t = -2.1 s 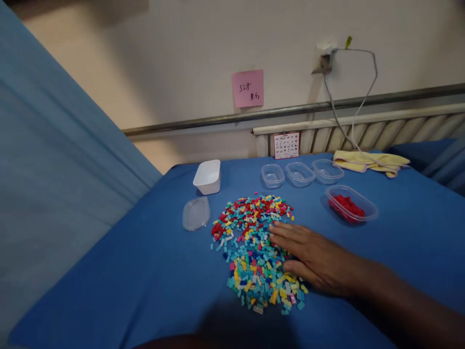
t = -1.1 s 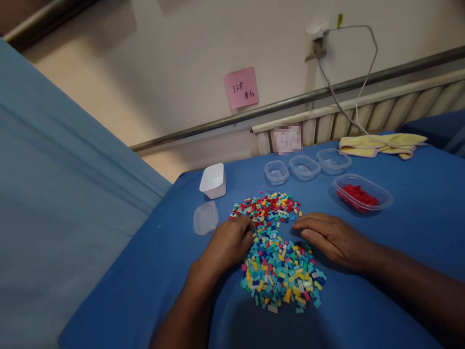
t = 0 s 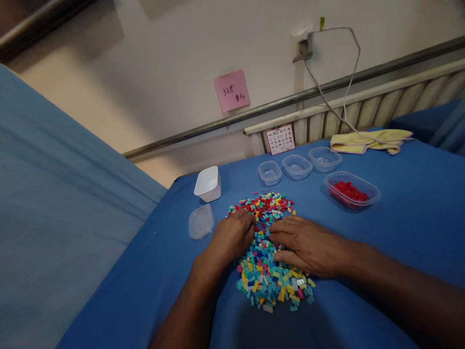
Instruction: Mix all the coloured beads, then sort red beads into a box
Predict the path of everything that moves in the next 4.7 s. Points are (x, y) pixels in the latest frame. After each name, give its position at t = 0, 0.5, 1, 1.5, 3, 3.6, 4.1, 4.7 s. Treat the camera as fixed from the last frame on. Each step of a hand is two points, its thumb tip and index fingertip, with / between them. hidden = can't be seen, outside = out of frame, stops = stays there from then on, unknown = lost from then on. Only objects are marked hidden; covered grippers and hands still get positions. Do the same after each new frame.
left hand: (251, 227)/(253, 229) (254, 232)/(258, 236) (255, 233)/(261, 237) (256, 218)/(257, 217) (262, 231)/(264, 233) (266, 220)/(267, 223) (267, 219)/(270, 221) (333, 182)/(331, 183)
right hand: (273, 261)/(267, 248) (289, 240)/(287, 245) (291, 244)/(293, 252) (290, 243)/(296, 252) (295, 227)/(304, 241) (290, 238)/(289, 239) (291, 235)/(291, 239) (286, 238)/(288, 239)

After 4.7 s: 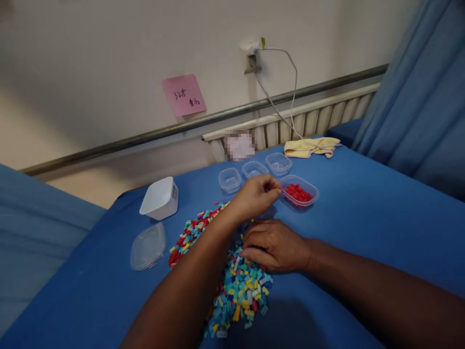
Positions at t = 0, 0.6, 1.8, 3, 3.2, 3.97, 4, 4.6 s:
left hand: (282, 192)/(282, 193) (231, 233)/(236, 234) (219, 223)/(219, 219) (208, 225)/(201, 214) (218, 218)/(209, 206) (221, 222)/(226, 209) (217, 226)/(224, 214) (209, 255)/(218, 255)
right hand: (242, 258)/(245, 257) (252, 245)/(240, 245) (270, 212)/(267, 209) (259, 239)/(250, 224) (259, 237)/(250, 222) (257, 244)/(242, 233) (255, 247)/(239, 238) (245, 257)/(231, 240)

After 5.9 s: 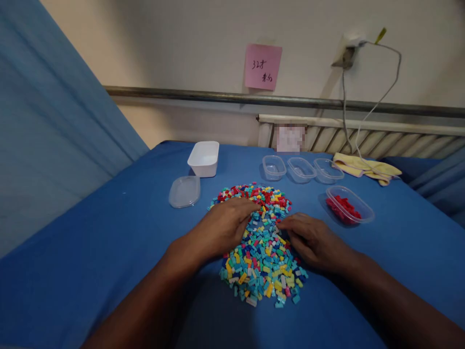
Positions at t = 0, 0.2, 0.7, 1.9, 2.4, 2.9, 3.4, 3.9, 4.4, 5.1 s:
left hand: (252, 219)/(264, 216) (254, 228)/(268, 223) (246, 211)/(258, 207) (229, 218)/(237, 219) (225, 217)/(234, 217) (231, 222)/(236, 226) (231, 222)/(234, 224) (232, 221)/(232, 226) (227, 221)/(233, 225) (236, 220)/(241, 225)
right hand: (291, 236)/(276, 233) (292, 232)/(276, 225) (290, 223)/(276, 217) (294, 225)/(287, 227) (296, 226)/(289, 229) (293, 229)/(286, 227) (358, 202)/(351, 195) (314, 227)/(304, 224) (302, 243)/(292, 240) (301, 245)/(291, 243)

